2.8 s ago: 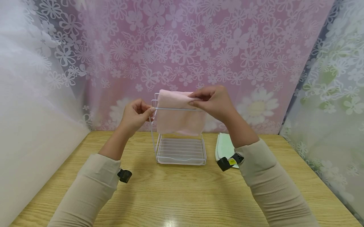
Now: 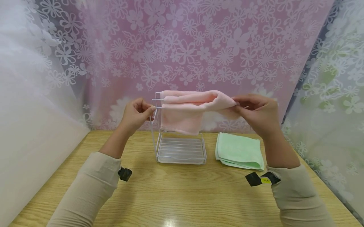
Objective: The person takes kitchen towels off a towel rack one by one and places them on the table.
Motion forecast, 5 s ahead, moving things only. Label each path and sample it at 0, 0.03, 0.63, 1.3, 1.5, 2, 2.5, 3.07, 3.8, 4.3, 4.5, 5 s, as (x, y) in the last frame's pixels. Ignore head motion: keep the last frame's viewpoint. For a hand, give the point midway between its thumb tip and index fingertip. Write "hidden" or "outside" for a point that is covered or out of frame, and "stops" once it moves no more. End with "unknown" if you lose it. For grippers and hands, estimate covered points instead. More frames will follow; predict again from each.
pink towel: (198, 105) (198, 105) (211, 110) (225, 113) (226, 116) (234, 119) (247, 121) (263, 131) (256, 147) (263, 155) (269, 156) (284, 156)
right hand: (236, 103) (237, 102) (249, 101) (260, 102) (260, 106) (268, 109) (279, 106) (282, 108) (269, 123) (278, 128) (284, 129) (301, 131)

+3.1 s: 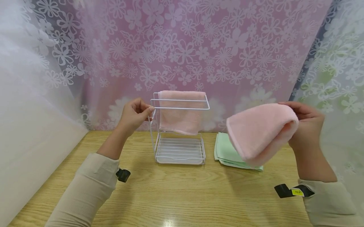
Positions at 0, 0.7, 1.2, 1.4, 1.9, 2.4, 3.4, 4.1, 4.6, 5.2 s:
pink towel: hidden (256, 148) (264, 156) (270, 158) (284, 157) (297, 158) (298, 170) (296, 162) (293, 159) (285, 161)
right hand: (281, 108) (268, 123) (277, 128) (283, 129) (299, 131) (316, 134) (310, 146) (309, 141) (303, 138) (289, 143)

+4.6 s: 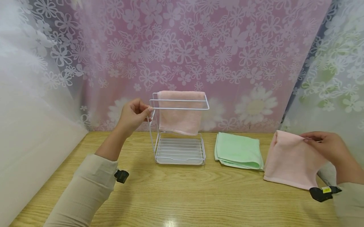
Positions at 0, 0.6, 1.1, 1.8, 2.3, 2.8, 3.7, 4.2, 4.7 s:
pink towel: (293, 160) (285, 161) (285, 162) (275, 161) stops
right hand: (304, 138) (290, 143) (288, 142) (284, 139) (279, 133) (271, 131) (255, 127) (243, 121) (235, 113)

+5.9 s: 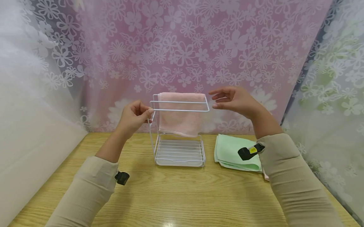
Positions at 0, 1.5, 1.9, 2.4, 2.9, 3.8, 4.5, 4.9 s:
pink towel: (181, 114) (181, 114) (181, 114) (180, 114) (182, 113) (186, 108) (188, 104) (189, 102)
right hand: (214, 100) (196, 94) (192, 95) (193, 97) (195, 94) (199, 87) (202, 84) (203, 83)

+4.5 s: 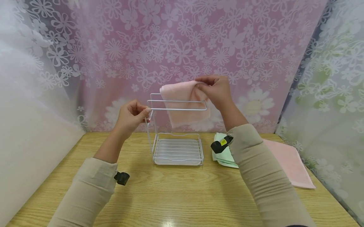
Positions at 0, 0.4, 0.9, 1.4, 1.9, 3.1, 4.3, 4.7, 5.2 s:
pink towel: (186, 103) (186, 101) (188, 98) (190, 95) (194, 91) (214, 86) (243, 94) (243, 102) (247, 110)
right hand: (200, 83) (201, 82) (204, 81) (208, 79) (215, 76) (240, 70) (266, 73) (267, 81) (269, 89)

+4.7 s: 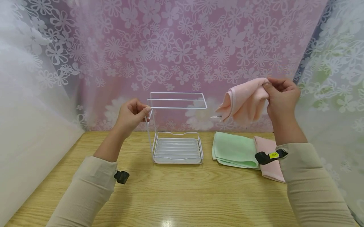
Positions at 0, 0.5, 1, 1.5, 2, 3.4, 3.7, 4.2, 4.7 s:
pink towel: (244, 101) (247, 109) (248, 120) (247, 129) (244, 140) (228, 167) (230, 171) (234, 171) (235, 170)
right hand: (267, 80) (269, 88) (269, 100) (267, 110) (263, 120) (246, 143) (250, 148) (257, 151) (259, 154)

